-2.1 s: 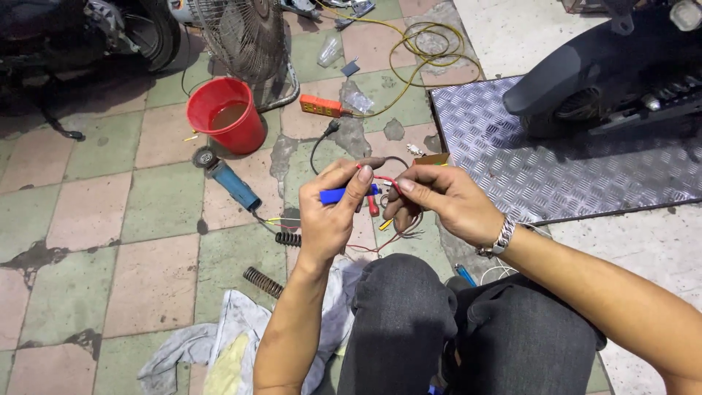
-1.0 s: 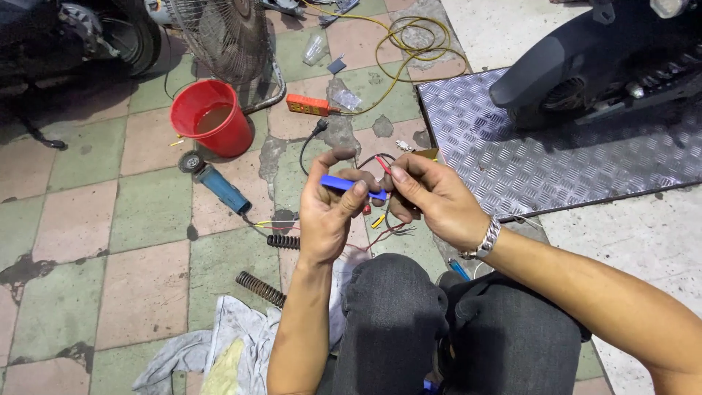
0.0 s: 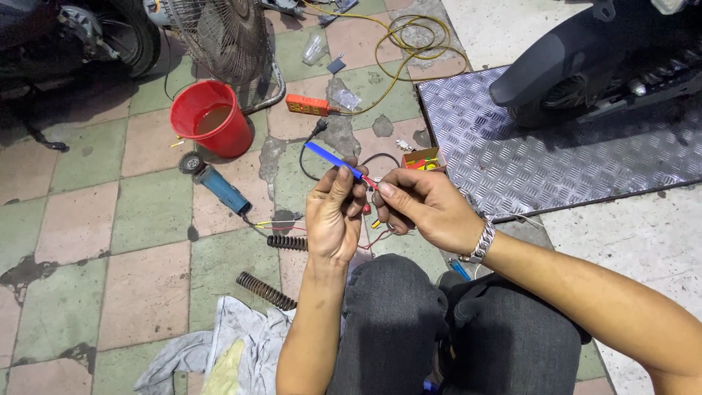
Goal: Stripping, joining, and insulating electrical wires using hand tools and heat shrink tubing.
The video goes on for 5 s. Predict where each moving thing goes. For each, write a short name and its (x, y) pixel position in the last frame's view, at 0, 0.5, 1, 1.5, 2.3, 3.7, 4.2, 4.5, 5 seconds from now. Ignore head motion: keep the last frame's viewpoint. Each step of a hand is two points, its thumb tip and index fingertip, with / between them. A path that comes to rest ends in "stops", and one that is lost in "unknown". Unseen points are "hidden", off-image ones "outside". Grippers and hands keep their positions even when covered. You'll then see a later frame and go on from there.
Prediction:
blue heat shrink tube: (335, 160) (340, 160) (380, 173) (385, 178) (347, 150) hidden (324, 201) (320, 233) (292, 241)
red and white wires: (382, 203) (384, 202) (392, 217) (381, 213) (370, 191) hidden (354, 196) (351, 238) (344, 266)
left hand: (346, 171)/(353, 162) (358, 171)/(358, 162) (402, 190)/(393, 183) (361, 168)/(349, 143) (356, 139)/(357, 142) (511, 60)/(495, 87) (294, 161)/(296, 192) (327, 233)/(331, 238) (286, 233)/(288, 236)
right hand: (382, 187)/(371, 204) (381, 186)/(368, 199) (413, 155)/(387, 144) (381, 180)/(360, 190) (373, 194)/(370, 215) (369, 188)/(368, 195) (331, 185)/(316, 196) (330, 229)/(322, 222) (336, 269)/(344, 281)

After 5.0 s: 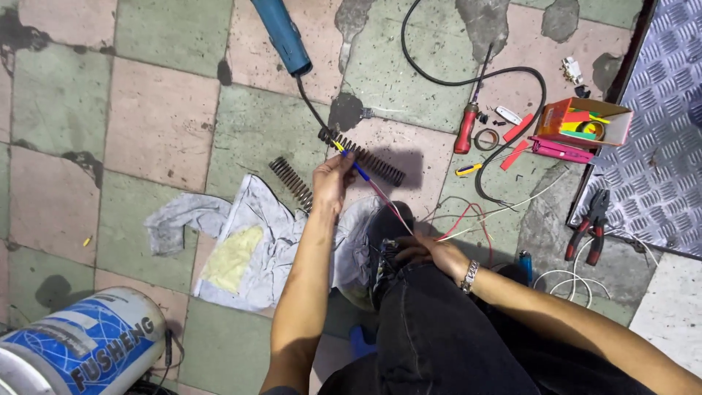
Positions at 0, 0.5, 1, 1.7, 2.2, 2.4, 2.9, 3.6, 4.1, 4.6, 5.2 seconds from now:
blue heat shrink tube: (356, 167) (342, 165) (337, 164) (339, 168) (333, 151) (334, 152) (336, 152) (337, 155) (310, 106) (333, 93) (333, 93)
red and white wires: (411, 233) (400, 242) (396, 244) (384, 227) (436, 187) (436, 184) (436, 183) (435, 182) (442, 181) (489, 234) (575, 253)
left hand: (353, 153)/(354, 157) (339, 149)/(341, 153) (339, 159)/(342, 158) (335, 149)/(335, 149) (329, 134)/(327, 136) (329, 132)/(327, 135) (331, 132)/(329, 134) (330, 130)/(331, 137) (318, 101)/(320, 108) (479, 223)/(479, 219) (508, 206)/(500, 205)
right hand: (400, 234)/(399, 242) (395, 240)/(390, 252) (393, 241)/(386, 254) (411, 228)/(411, 208) (338, 151)/(336, 163) (335, 156)/(335, 156) (338, 156)/(338, 157) (356, 175)/(348, 186) (361, 182)/(361, 199) (559, 287)/(538, 257) outside

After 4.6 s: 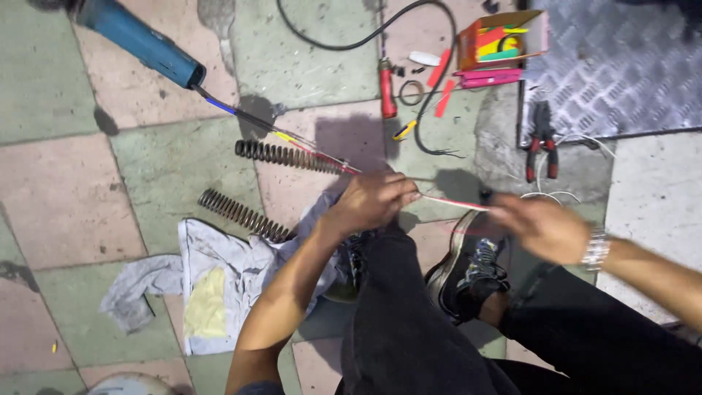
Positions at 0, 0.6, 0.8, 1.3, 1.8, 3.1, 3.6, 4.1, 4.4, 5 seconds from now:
green heat shrink tube: (499, 55) (499, 55) (499, 55) (499, 55) (499, 55) (520, 61) (511, 133) (474, 130) (457, 131) (463, 130)
red and white wires: (433, 199) (526, 182) (530, 181) (481, 201) (456, 191) (448, 187) (465, 186) (466, 185) (428, 169) (443, 167)
left hand: (416, 196)/(415, 190) (445, 159)/(439, 160) (444, 172)/(424, 177) (440, 178)/(424, 182) (469, 86)/(473, 81) (526, 75)/(523, 65) (520, 148)/(516, 127) (501, 139)/(489, 119) (467, 135)/(462, 122) (481, 130)/(472, 120)
right hand: (519, 224)/(490, 201) outside outside (624, 183)/(627, 181) (560, 179)/(551, 174) (563, 159)/(557, 163) (535, 147)/(528, 146) (533, 147)/(526, 150) (532, 155)/(532, 157) (533, 151)/(532, 143)

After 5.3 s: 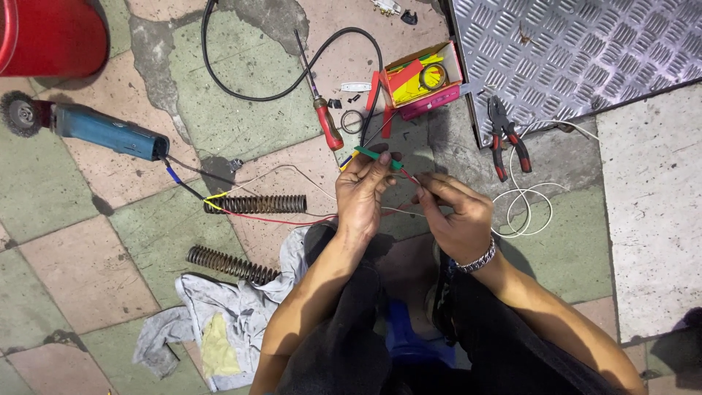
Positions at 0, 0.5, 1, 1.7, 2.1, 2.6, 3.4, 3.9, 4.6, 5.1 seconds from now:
green heat shrink tube: (380, 157) (395, 168) (392, 176) (346, 199) (328, 208) (250, 214) (241, 226) (229, 226) stops
red and white wires: (331, 217) (386, 221) (383, 220) (314, 247) (406, 206) (368, 241) (362, 243) stops
left hand: (387, 158)/(384, 148) (411, 178)/(402, 161) (409, 186)/(405, 171) (398, 224)/(388, 225) (318, 222)/(322, 207) (233, 215)/(228, 207) (242, 224)/(240, 221) (229, 225)/(230, 226) (226, 221)/(234, 223) (222, 222)/(224, 227)
right hand: (423, 181)/(418, 174) (423, 188)/(428, 169) (416, 194)/(413, 152) (372, 212)/(372, 204) (571, 160)/(564, 181) (612, 175)/(665, 146) (271, 240)/(274, 239) (263, 247)/(268, 248) (266, 245)/(274, 250) (267, 247)/(274, 251)

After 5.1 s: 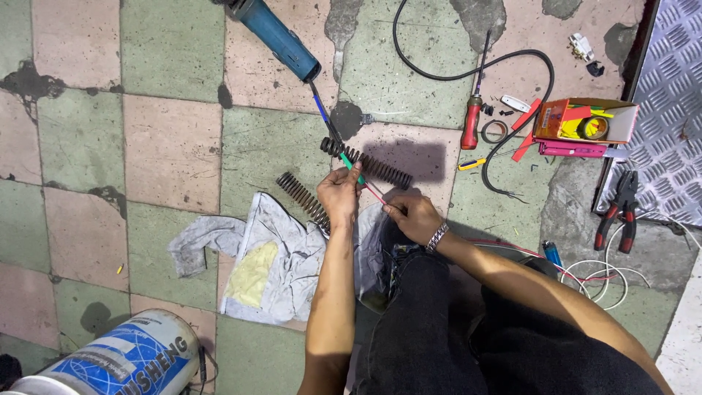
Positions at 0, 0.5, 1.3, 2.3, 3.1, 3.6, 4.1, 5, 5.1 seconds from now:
blue heat shrink tube: (320, 106) (320, 106) (320, 106) (320, 106) (320, 106) (357, 117) (364, 127) (396, 150) (419, 167)
red and white wires: (477, 242) (478, 243) (479, 244) (438, 188) (510, 207) (510, 194) (517, 211) (516, 211) (522, 216)
left hand: (356, 163)/(350, 169) (357, 158)/(354, 165) (353, 158)/(359, 157) (431, 186)/(432, 187) (381, 192)/(384, 186) (371, 115)/(380, 130) (409, 165)/(415, 168) (400, 152)/(395, 159) (423, 166)/(419, 174)
right hand: (384, 205)/(386, 211) (385, 207)/(390, 214) (388, 203)/(392, 219) (451, 195)/(446, 197) (673, 291)/(670, 302) (523, 219)/(525, 211) (446, 204)/(445, 185) (438, 204)/(435, 202) (450, 196)/(447, 187)

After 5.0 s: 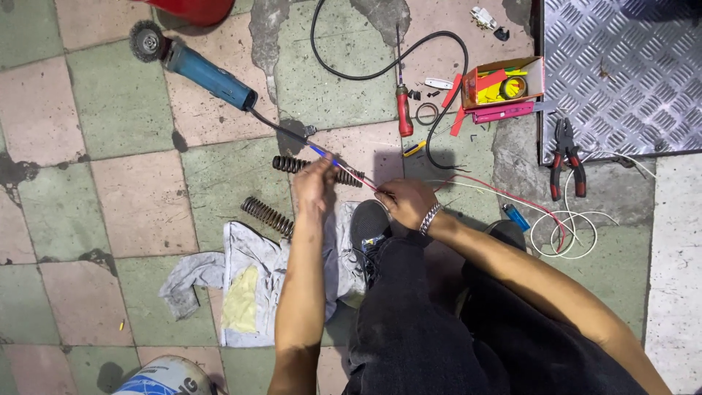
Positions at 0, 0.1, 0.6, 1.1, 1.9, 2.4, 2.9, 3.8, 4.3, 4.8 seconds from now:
blue heat shrink tube: (322, 154) (347, 164) (481, 210) (655, 270) (549, 187) (540, 192) (561, 185) (548, 186) (556, 183) (570, 120)
green heat shrink tube: hidden hidden hidden hidden (546, 223) (548, 223) (549, 223) (566, 205) (560, 214) (544, 195)
red and white wires: (450, 183) (454, 186) (427, 191) (388, 100) (417, 91) (425, 93) (439, 99) (437, 110) stops
left hand: (330, 155)/(330, 162) (354, 163)/(354, 170) (414, 203)/(414, 195) (334, 79)/(340, 85) (508, 202)/(519, 193) (505, 201)/(502, 200) (546, 185)/(545, 172) (522, 190)/(517, 189) (512, 189)/(506, 188) (523, 179)/(517, 186)
right hand: (377, 194)/(376, 193) (383, 184)/(382, 177) (437, 196)/(440, 203) (618, 238)/(634, 262) (547, 179)/(545, 192) (539, 183)/(538, 193) (563, 180)/(559, 185) (540, 177)/(537, 183) (555, 173)/(547, 174) (561, 168)/(565, 144)

